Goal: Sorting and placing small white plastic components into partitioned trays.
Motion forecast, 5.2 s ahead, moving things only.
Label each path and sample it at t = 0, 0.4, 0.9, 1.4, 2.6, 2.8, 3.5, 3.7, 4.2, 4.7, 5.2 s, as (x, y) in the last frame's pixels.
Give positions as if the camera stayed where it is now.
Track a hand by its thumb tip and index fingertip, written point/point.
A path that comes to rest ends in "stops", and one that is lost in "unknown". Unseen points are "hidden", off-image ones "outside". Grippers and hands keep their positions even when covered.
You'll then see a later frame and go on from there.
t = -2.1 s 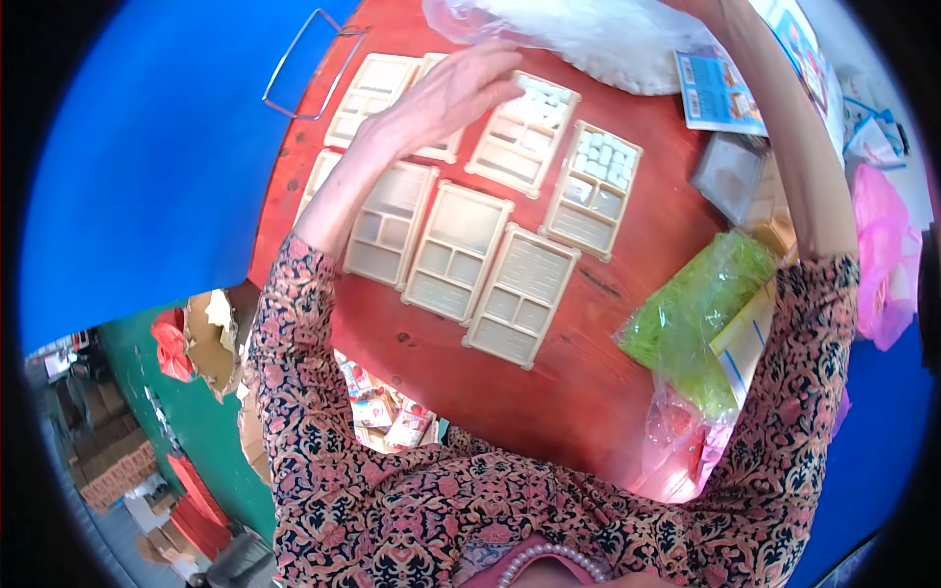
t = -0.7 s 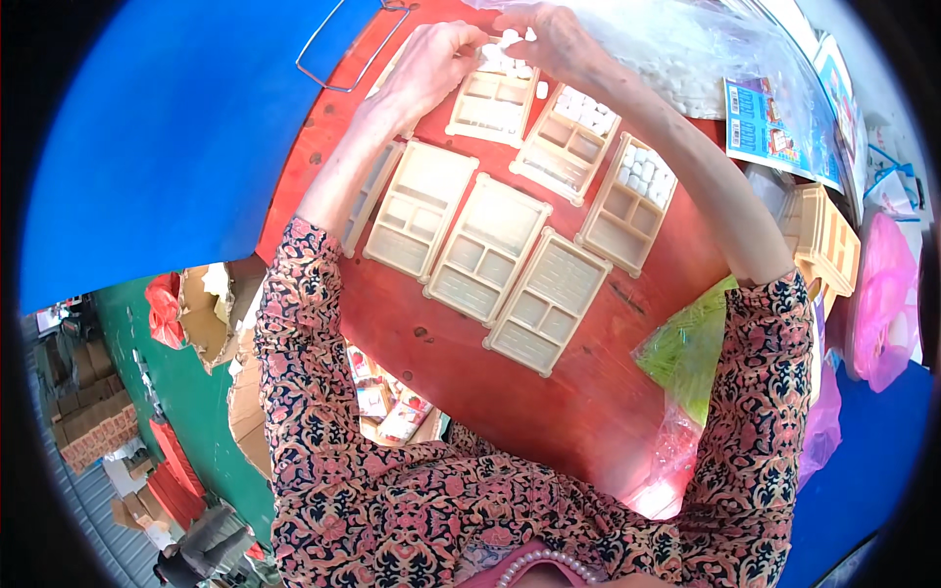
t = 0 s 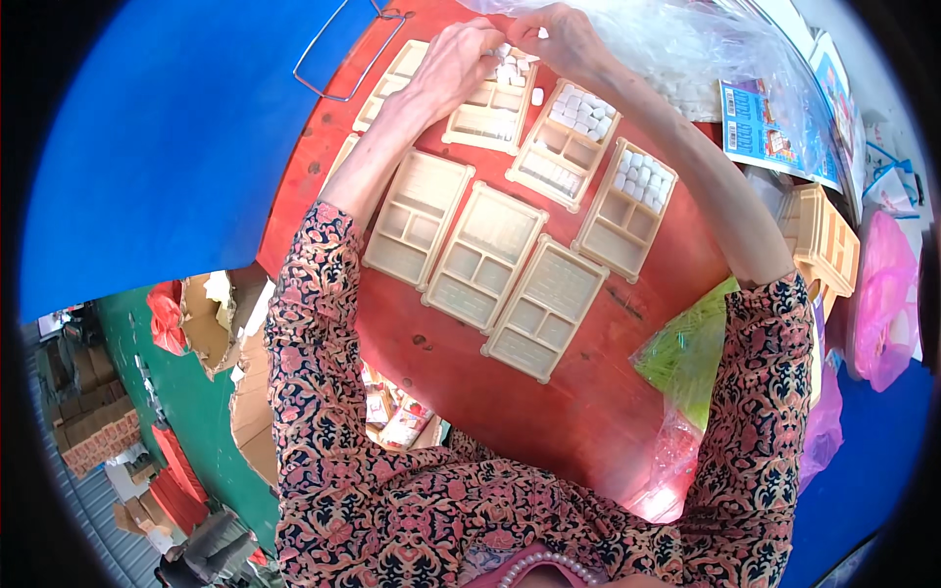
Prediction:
single small white plastic piece: (538, 96) (538, 96) (538, 96) (539, 93) (463, 48) hidden hidden hidden hidden hidden hidden
left hand: (496, 57)/(505, 42) (500, 59)/(505, 47) (491, 48)/(494, 41) (498, 56)/(496, 49) (420, 57)/(420, 50) (426, 61)/(432, 49) (430, 77)/(429, 66) (461, 78)/(462, 66) (532, 76)/(534, 64) (492, 59)/(498, 52) (487, 65)/(494, 58)
right hand: (519, 35)/(514, 36) (528, 36)/(523, 32) (531, 50)/(529, 47) (538, 87)/(543, 77) (463, 43)/(475, 44) (427, 51)/(436, 42) outside (631, 4)/(630, 2) (620, 18)/(616, 11) (612, 18)/(608, 10) (619, 20)/(615, 8)

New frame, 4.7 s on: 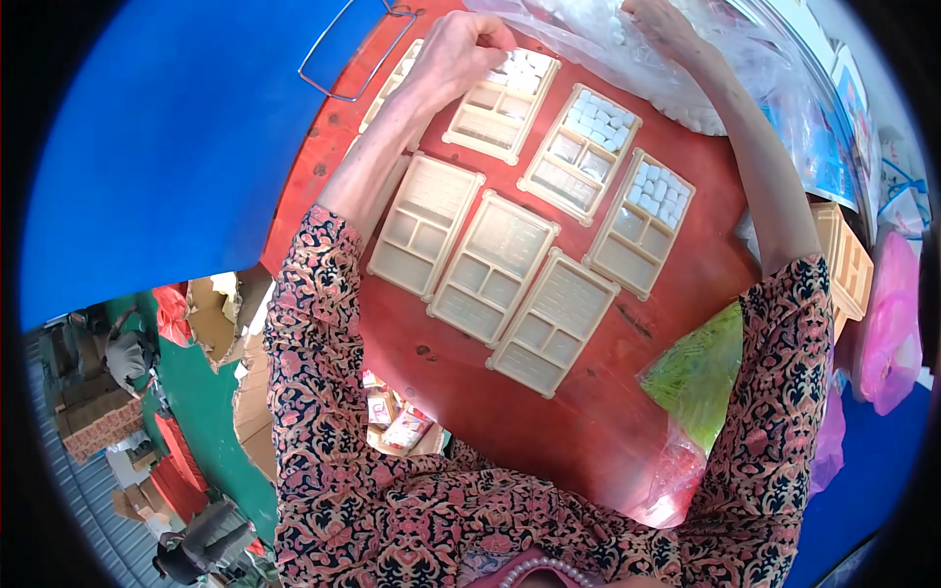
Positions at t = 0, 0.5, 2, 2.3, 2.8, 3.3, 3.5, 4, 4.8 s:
handful of small white plastic pieces: hidden hidden (657, 15) (614, 28) (501, 81) (534, 42) (538, 43) (526, 35) (551, 28)
left hand: (494, 56)/(500, 49) (488, 62)/(496, 56) (494, 65)/(497, 50) (520, 121)/(516, 85) (484, 37)/(504, 24) (504, 37)/(512, 31) (522, 41)/(528, 37) (519, 47)/(517, 40) (503, 55)/(510, 52)
right hand: (620, 21)/(616, 13) (627, 23)/(624, 11) outside outside (482, 74)/(477, 81) (524, 38)/(521, 43) (522, 38)/(517, 39) (518, 35)/(514, 40) (536, 23)/(531, 23)

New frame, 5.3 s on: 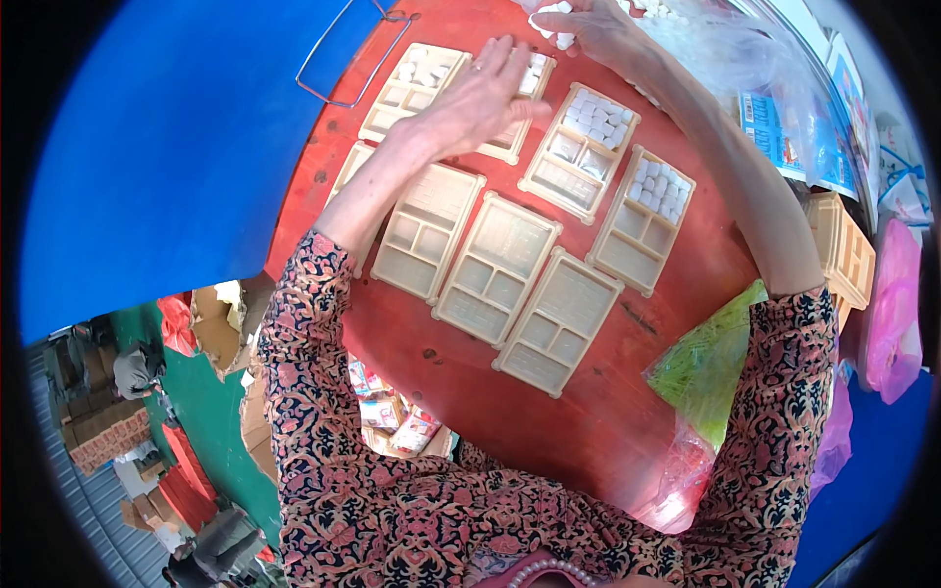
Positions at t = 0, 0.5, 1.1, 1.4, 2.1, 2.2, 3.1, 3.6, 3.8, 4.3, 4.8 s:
handful of small white plastic pieces: (554, 22) (550, 19) (535, 35) (442, 68) (463, 73) (459, 70) (453, 71) (445, 71) (445, 71) (448, 67) (447, 61)
left hand: (543, 102)/(522, 49) (556, 126)/(540, 51) (506, 114)/(498, 70) (415, 78)/(422, 63) (439, 74)/(444, 51) (438, 81)/(446, 54) (463, 104)/(443, 56) (436, 110)/(431, 102) (444, 111)/(442, 103) (451, 94)/(447, 86) (431, 47)/(429, 44)
right hand: (545, 19)/(537, 21) (533, 11)/(530, 17) (513, 29)/(512, 28) (436, 67)/(434, 53) (467, 55)/(454, 46) (469, 49)/(459, 43) (476, 63)/(464, 64) (471, 72)/(467, 69) (469, 78)/(465, 75) (475, 69)/(472, 67) (488, 45)/(487, 44)

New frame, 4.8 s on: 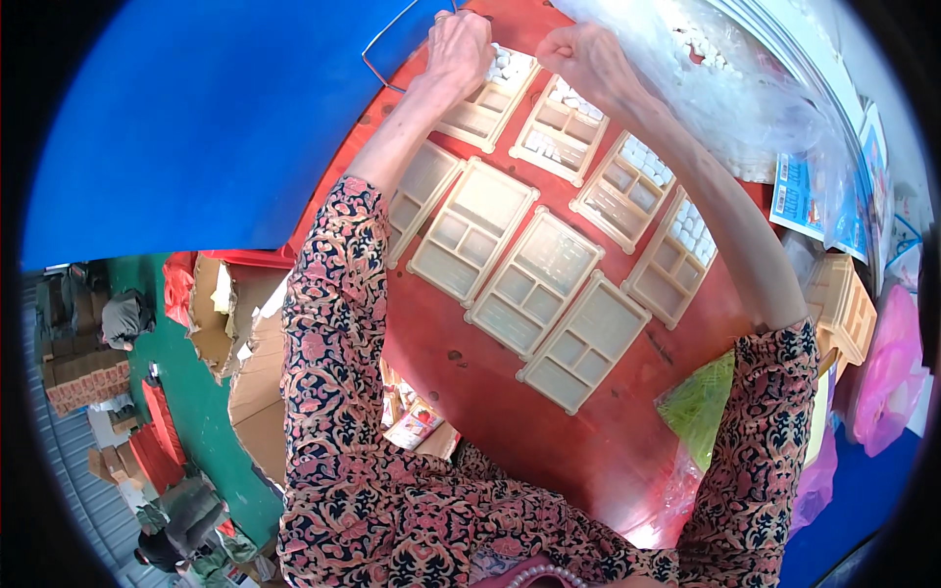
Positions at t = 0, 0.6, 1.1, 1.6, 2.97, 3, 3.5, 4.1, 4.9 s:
handful of small white plastic pieces: (506, 66) (494, 101) stops
handful of small white plastic pieces: hidden hidden hidden hidden hidden hidden (708, 50) (724, 20) (504, 51)
left hand: (485, 48)/(484, 45) (526, 89)/(506, 38) (521, 114)/(509, 49) (500, 105)/(479, 48) unknown
right hand: (546, 56)/(545, 55) (545, 53)/(542, 49) (557, 20)/(550, 29) (654, 34)/(658, 32) (691, 58)/(686, 47) (690, 59)/(685, 48) (703, 47)/(707, 43) outside (497, 53)/(505, 56)

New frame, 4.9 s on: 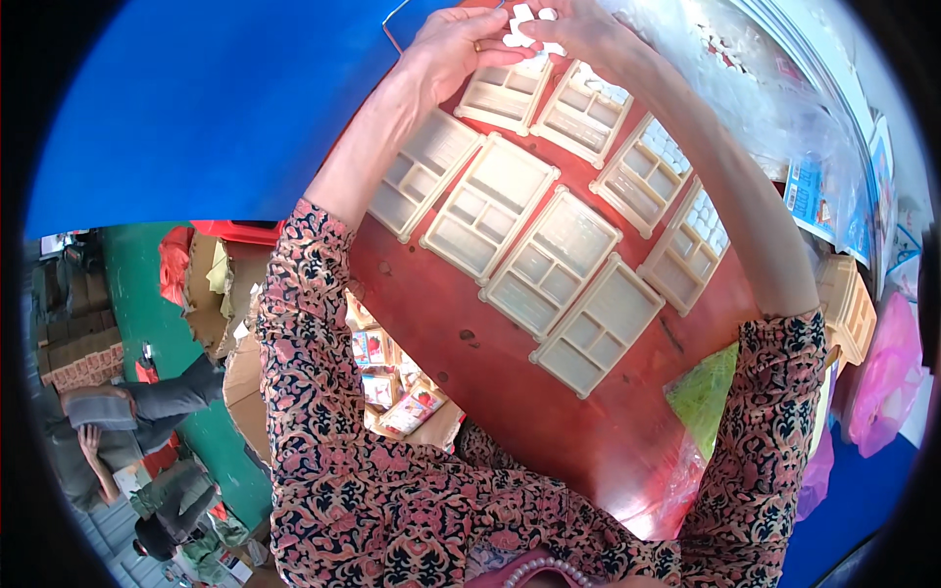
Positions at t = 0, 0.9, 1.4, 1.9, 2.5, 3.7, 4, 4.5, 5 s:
handful of small white plastic pieces: (529, 28) (437, 142) (439, 148) (423, 135) stops
handful of small white plastic pieces: hidden hidden hidden hidden hidden (683, 67) (734, 56) (494, 86) (441, 128)
left hand: (502, 8)/(522, 17) (434, 158)/(426, 150) (426, 148)/(425, 145) (407, 150)/(404, 144) (404, 145)/(401, 146) (395, 142)/(395, 145) (401, 135)/(400, 138) (414, 145)/(413, 143) (408, 143)/(408, 140)
right hand: (525, 29)/(532, 33) (462, 145)/(437, 127) (455, 146)/(450, 130) (528, 16)/(526, 9) (677, 80)/(675, 66) (672, 57)/(677, 52) (726, 32)/(722, 31) (467, 70)/(470, 75) (442, 143)/(434, 114)

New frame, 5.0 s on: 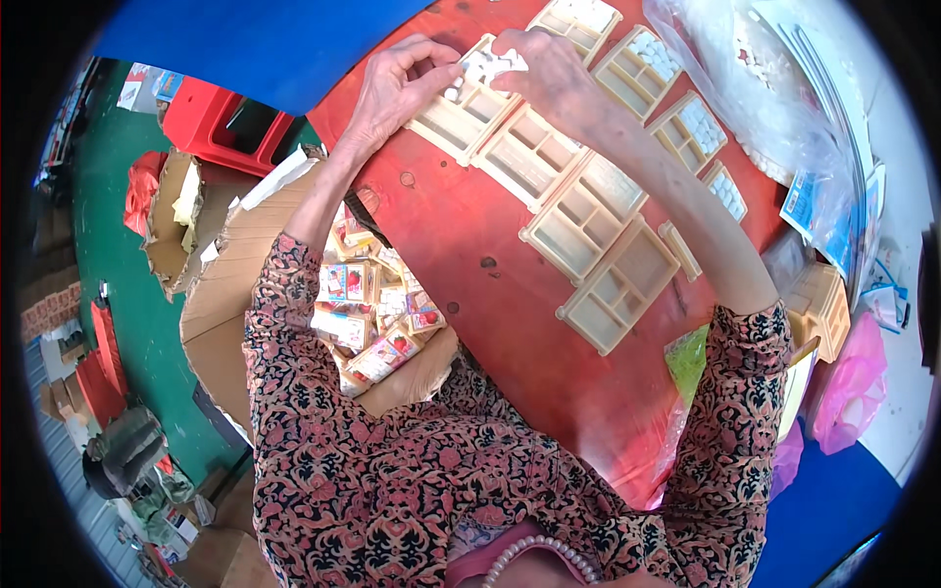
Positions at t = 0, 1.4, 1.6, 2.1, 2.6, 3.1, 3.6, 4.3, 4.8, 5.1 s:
handful of small white plastic pieces: (500, 63) (576, 48) (522, 42) (502, 48) (567, 49) (591, 75) (584, 84) (567, 89) (572, 95) (572, 95)
left hand: (460, 73)/(457, 69) (459, 60)/(456, 50) (453, 81)/(448, 71) (446, 74)/(439, 67) (466, 47)/(464, 36) (473, 61)/(467, 47) (467, 52)/(472, 35) (456, 86)/(449, 73) (449, 71)/(448, 62) (453, 80)/(455, 71)
right hand: (498, 79)/(495, 46) (546, 56)/(544, 52) (522, 51)/(504, 42) (518, 50)/(496, 35) (540, 58)/(543, 50) (574, 84)/(574, 69) (564, 98)/(562, 63) (559, 93)/(549, 62) (598, 89)/(599, 81) (605, 123)/(620, 119)

